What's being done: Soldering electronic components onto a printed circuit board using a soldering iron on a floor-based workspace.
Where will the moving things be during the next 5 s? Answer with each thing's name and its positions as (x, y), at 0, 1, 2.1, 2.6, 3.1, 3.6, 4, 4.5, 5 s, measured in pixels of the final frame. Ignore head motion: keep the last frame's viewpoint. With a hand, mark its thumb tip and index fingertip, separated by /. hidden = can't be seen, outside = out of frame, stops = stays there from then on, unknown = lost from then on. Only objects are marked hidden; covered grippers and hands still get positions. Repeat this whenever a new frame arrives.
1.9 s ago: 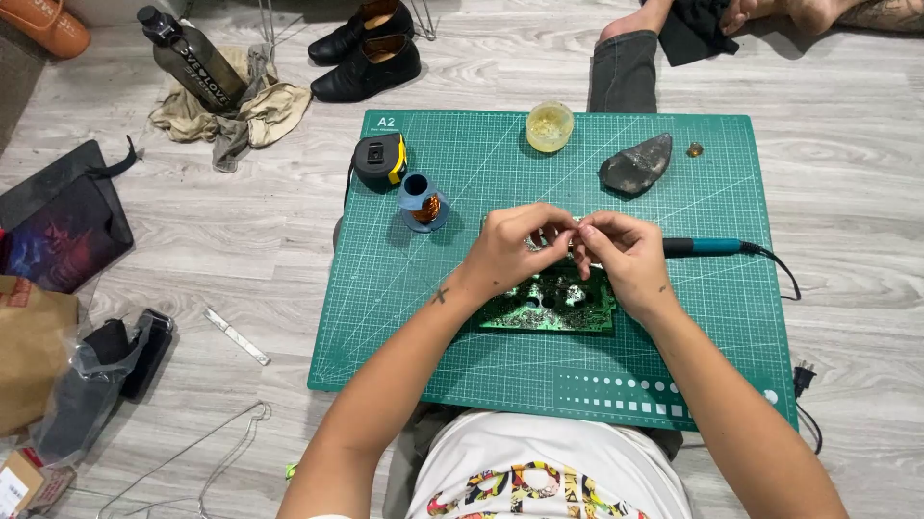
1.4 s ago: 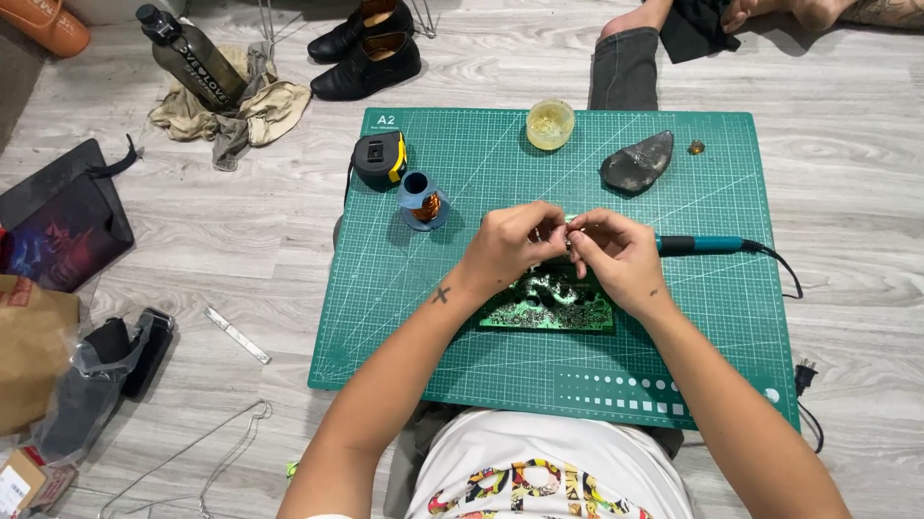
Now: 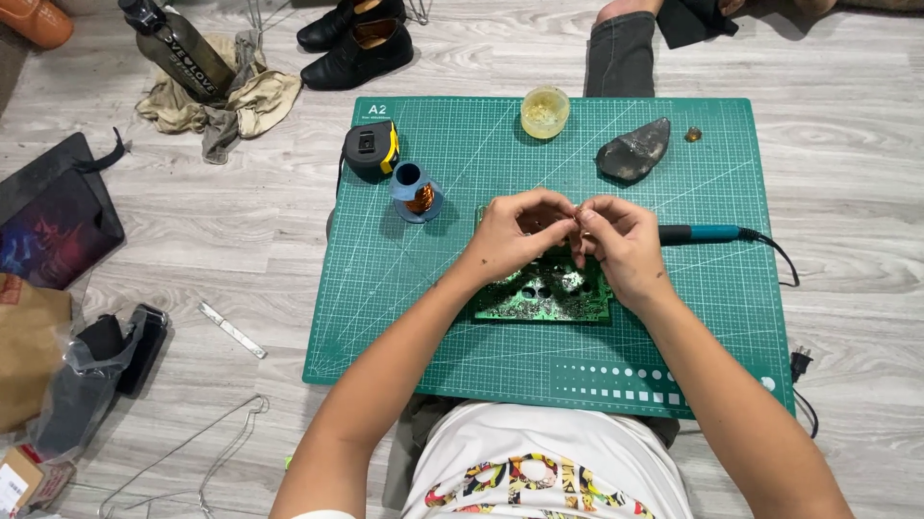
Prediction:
small electronic component with thin wire leads: (576, 215) (575, 218) (575, 221) (577, 223) (572, 234) (573, 230) (574, 229) (575, 225) (576, 215)
left hand: (565, 226)/(573, 214) (566, 221)/(572, 215) (565, 225)/(571, 219) (566, 230)/(570, 223) (562, 242)/(568, 236) (560, 238)/(571, 224) (562, 237)/(571, 224) (563, 233)/(567, 220) (567, 218)/(570, 204)
right hand: (583, 210)/(578, 215) (583, 218)/(581, 224) (581, 218)/(581, 224) (584, 222)/(583, 227) (577, 235)/(573, 240) (579, 227)/(574, 235) (580, 226)/(575, 232) (583, 226)/(578, 229) (584, 219)/(579, 214)

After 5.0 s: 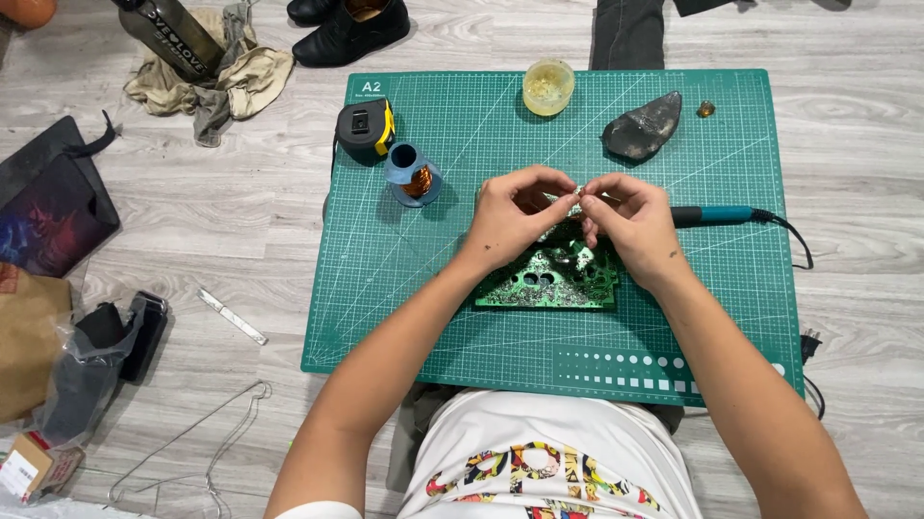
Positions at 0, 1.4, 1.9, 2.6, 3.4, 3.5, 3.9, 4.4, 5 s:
left hand: (570, 198)/(573, 184) (573, 204)/(580, 204) (572, 203)/(577, 205) (571, 206)/(576, 212) (573, 197)/(582, 194) (573, 193)/(580, 189) (572, 196)/(579, 192) (572, 198)/(581, 195) (568, 198)/(569, 198)

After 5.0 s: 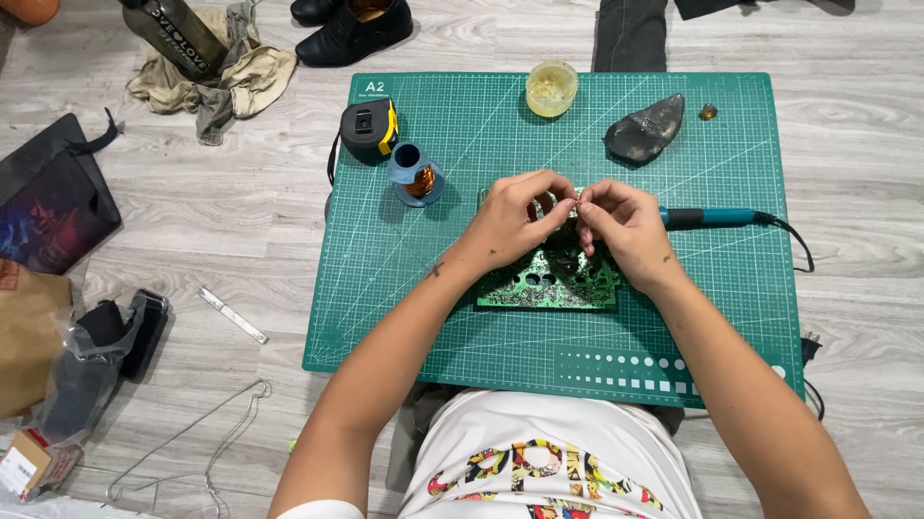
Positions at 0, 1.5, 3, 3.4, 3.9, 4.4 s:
left hand: (570, 201)/(571, 200) (567, 210)/(573, 205) (567, 213)/(567, 211) (566, 211)/(567, 213) stops

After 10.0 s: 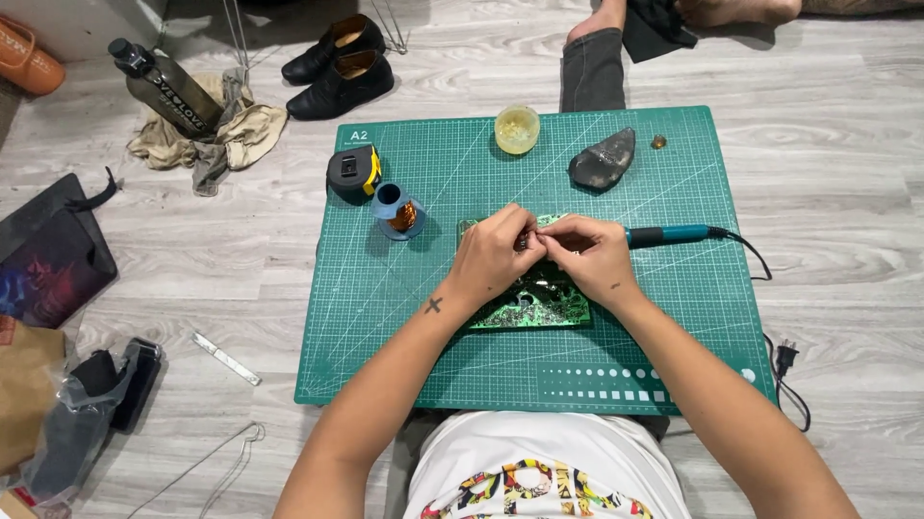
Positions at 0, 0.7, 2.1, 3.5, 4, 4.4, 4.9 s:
small electronic component with thin wire leads: (536, 234) (549, 218) (547, 229) (542, 242) stops
left hand: (535, 234)/(528, 235) (541, 227)/(549, 205) (545, 233)/(537, 225) (538, 244)/(540, 236) (539, 244)/(538, 235) (539, 244)/(542, 236) (538, 250)/(544, 243)
right hand: (545, 239)/(542, 234) (556, 217)/(559, 213) (555, 232)/(549, 227) (545, 250)/(547, 234) (543, 246)/(544, 231) (545, 248)/(548, 229) (547, 255)/(546, 230)

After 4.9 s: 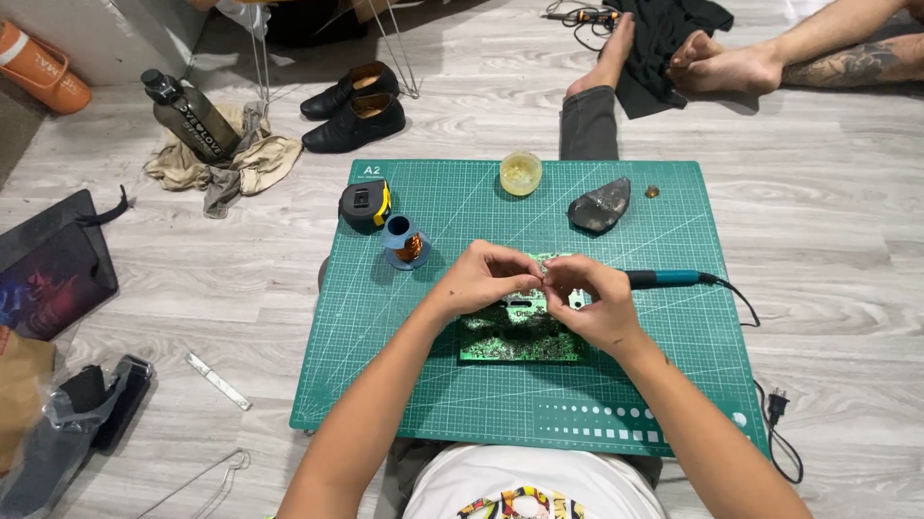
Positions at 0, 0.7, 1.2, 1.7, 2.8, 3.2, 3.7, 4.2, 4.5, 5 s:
small electronic component with thin wire leads: (543, 278) (544, 317) (543, 320) (543, 323) (547, 324) (553, 321) (550, 321) (548, 312) (536, 259) (536, 256)
left hand: (535, 283)/(541, 276) (541, 319)/(536, 317) (542, 319)/(537, 318) (538, 321)/(536, 319) (544, 322)/(549, 319) (551, 319)/(553, 316) (546, 316)/(549, 316) (545, 307)/(546, 305) (525, 259)/(525, 256) (528, 254)/(534, 249)
right hand: (544, 288)/(544, 265) (543, 325)/(560, 314) (549, 318)/(561, 315) (546, 327)/(557, 321) (549, 321)/(549, 333) (558, 321)/(567, 327) (552, 319)/(563, 322) (552, 311)/(557, 305) (545, 271)/(543, 260) (539, 259)/(541, 251)

